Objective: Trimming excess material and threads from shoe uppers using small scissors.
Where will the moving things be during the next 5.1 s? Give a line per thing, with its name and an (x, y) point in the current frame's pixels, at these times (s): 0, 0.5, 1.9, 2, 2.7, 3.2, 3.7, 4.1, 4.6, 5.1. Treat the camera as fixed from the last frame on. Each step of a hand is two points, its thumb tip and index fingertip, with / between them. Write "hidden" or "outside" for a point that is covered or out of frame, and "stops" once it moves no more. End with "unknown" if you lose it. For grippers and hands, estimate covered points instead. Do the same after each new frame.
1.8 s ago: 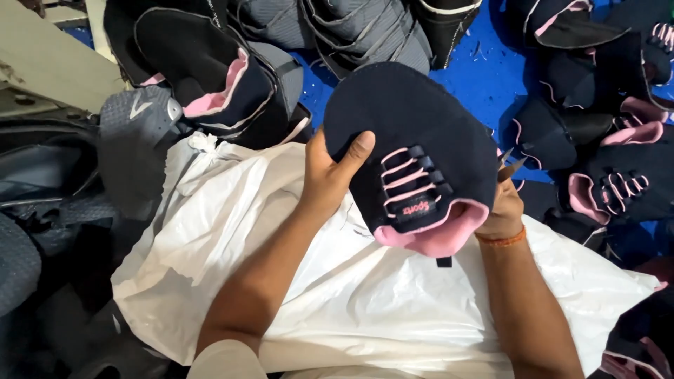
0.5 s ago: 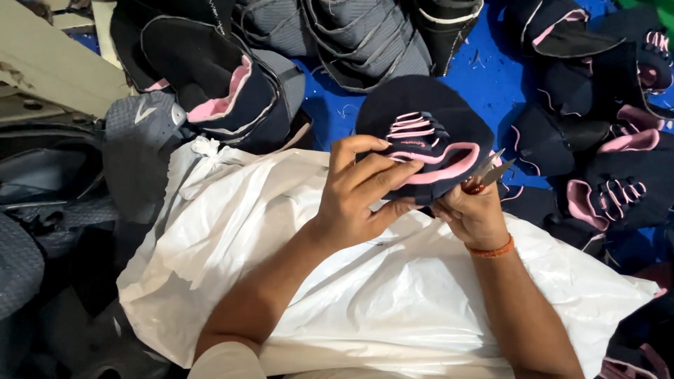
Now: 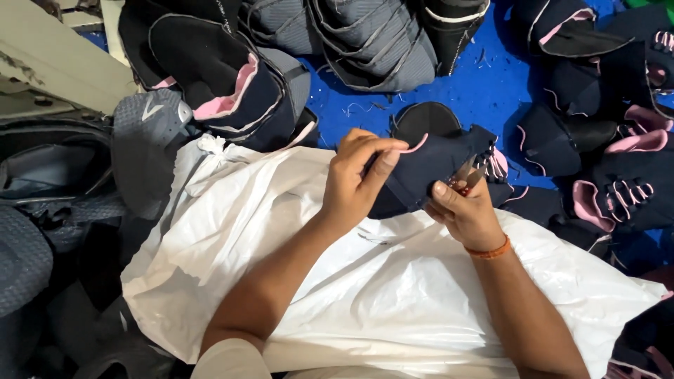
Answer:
small red-handled scissors: (467, 178) (466, 166) (501, 167) (498, 173) (490, 180) (492, 167) (478, 160) (401, 166) (414, 152) (487, 138)
navy shoe upper with pink lining: (423, 174) (401, 178) (443, 121) (441, 128) (423, 147) (419, 153) (405, 186) (414, 196) (404, 199) (400, 190)
left hand: (397, 152)/(400, 146) (342, 113)/(359, 122) (393, 153)/(384, 119) (383, 138)/(357, 96) (367, 122)/(354, 101) (330, 107)/(330, 116) (377, 133)/(368, 137) (386, 140)/(380, 143) (384, 155)/(375, 141) (343, 127)/(357, 106)
right hand: (439, 184)/(456, 193) (439, 176)/(438, 152) (460, 160)/(471, 129) (457, 163)/(468, 132) (448, 175)/(452, 146) (451, 172)/(456, 140) (467, 150)/(467, 141) (401, 174)/(413, 163) (411, 160)/(423, 153) (442, 151)/(465, 135)

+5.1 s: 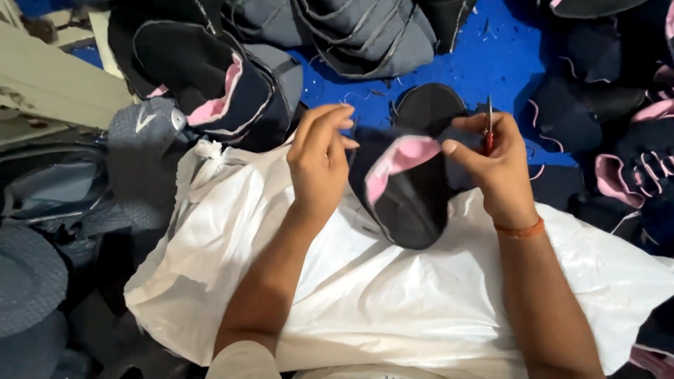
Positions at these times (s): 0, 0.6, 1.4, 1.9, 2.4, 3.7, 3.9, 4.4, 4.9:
small red-handled scissors: (489, 126) (466, 146) hidden hidden hidden (505, 103) (497, 95) (500, 101) (511, 112)
navy shoe upper with pink lining: (402, 185) (409, 193) (415, 171) (306, 161) outside hidden hidden hidden hidden
stack of black uppers with white trim: (447, 21) (447, 21) (447, 21) (447, 21) (447, 21) (447, 21) outside outside outside
left hand: (338, 127)/(350, 105) (358, 164)/(377, 123) (391, 171)/(375, 116) (395, 211)/(409, 168) outside outside outside outside outside
right hand: (443, 144)/(466, 125) (441, 151)/(455, 135) (448, 184)/(443, 160) (384, 187)/(375, 161) (352, 115)/(344, 116) (491, 93)/(470, 97) (482, 88)/(462, 91) (483, 92)/(465, 94) (495, 101)/(478, 103)

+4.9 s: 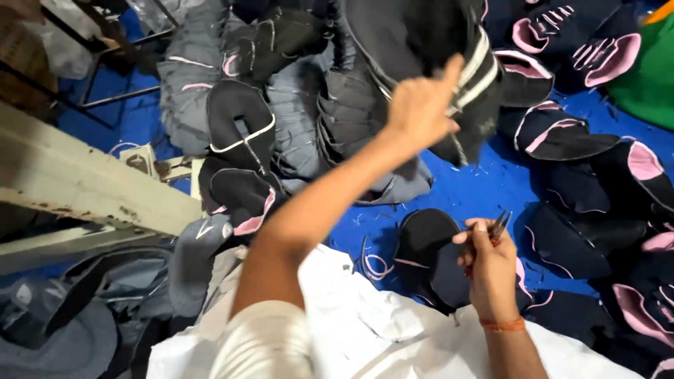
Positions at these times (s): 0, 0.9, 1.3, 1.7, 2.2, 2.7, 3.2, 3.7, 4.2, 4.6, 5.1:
small red-handled scissors: (497, 230) (491, 232) (491, 223) (545, 238) (557, 230) (566, 222) (598, 237) (495, 263) (540, 256) (540, 253) (502, 239)
stack of black uppers with white trim: (430, 68) (313, 79) (317, 153) stops
navy shoe upper with pink lining: hidden (451, 30) (504, 87) (567, 152) (559, 219) (509, 225) stops
navy shoe upper with pink lining: (522, 77) (522, 77) (522, 77) (522, 77) (522, 77) (534, 67) (497, 185) (413, 300) (444, 265) (446, 263) (435, 263)
left hand: (453, 127)/(454, 56) (356, 97)/(356, 62) unknown
right hand: (481, 222)/(469, 223) (475, 230)/(464, 229) (477, 229)/(463, 232) (524, 227)/(507, 226) (542, 223)/(526, 220) (550, 213)/(531, 210) (580, 220)/(563, 217) (475, 276)/(474, 239) (496, 253)/(506, 251) (502, 255)/(503, 244) (484, 238)/(480, 234)

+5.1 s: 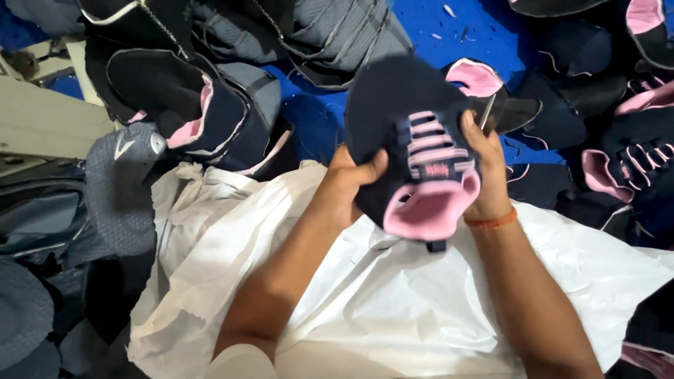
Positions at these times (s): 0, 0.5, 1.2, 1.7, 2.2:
small red-handled scissors: (488, 114) (476, 145) (475, 143) (491, 138) (412, 215)
navy shoe upper with pink lining: (413, 149) (413, 136) (416, 126) (419, 116) (442, 162)
left hand: (383, 157)/(391, 133) (347, 133)/(387, 122) (377, 149)/(388, 129) (350, 129)/(357, 137) (369, 145)/(383, 143)
right hand: (467, 115)/(463, 111) (483, 119)/(465, 130) (476, 126)/(461, 138) (485, 125)/(467, 141) (413, 208)/(400, 198)

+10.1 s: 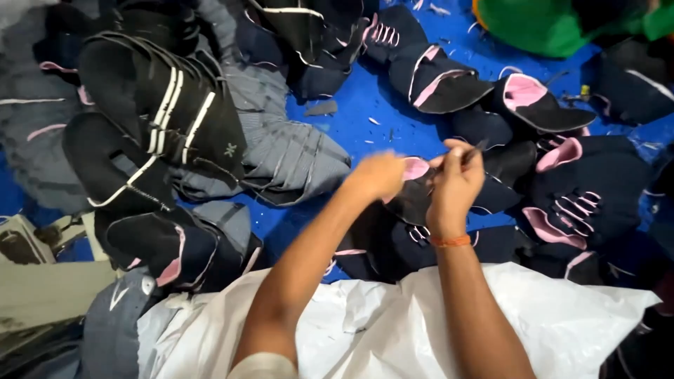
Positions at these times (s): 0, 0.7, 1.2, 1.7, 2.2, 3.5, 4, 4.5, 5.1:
small red-handled scissors: (474, 152) (494, 154) (366, 222) (369, 223) (369, 205) (390, 223) (365, 230) (359, 231) (344, 248)
navy shoe upper with pink lining: (423, 72) (416, 95) (301, 239) (293, 242) (301, 237) (306, 240) (272, 213) (302, 218) (284, 258)
left hand: (389, 191)/(394, 180) (371, 100)/(360, 114) (263, 243)/(269, 238) (270, 276)/(273, 231) (287, 309)/(260, 223) (259, 268)/(267, 267) (261, 239)/(257, 224) (288, 254)/(247, 229) (292, 260)/(285, 260)
right hand: (458, 146)/(449, 144) (463, 142)/(470, 142) (340, 245)/(341, 219) (342, 240)/(343, 212) (352, 204)/(341, 195) (373, 228)/(367, 210) (333, 238)/(339, 233) (334, 234)/(340, 228) (321, 253)/(323, 247)

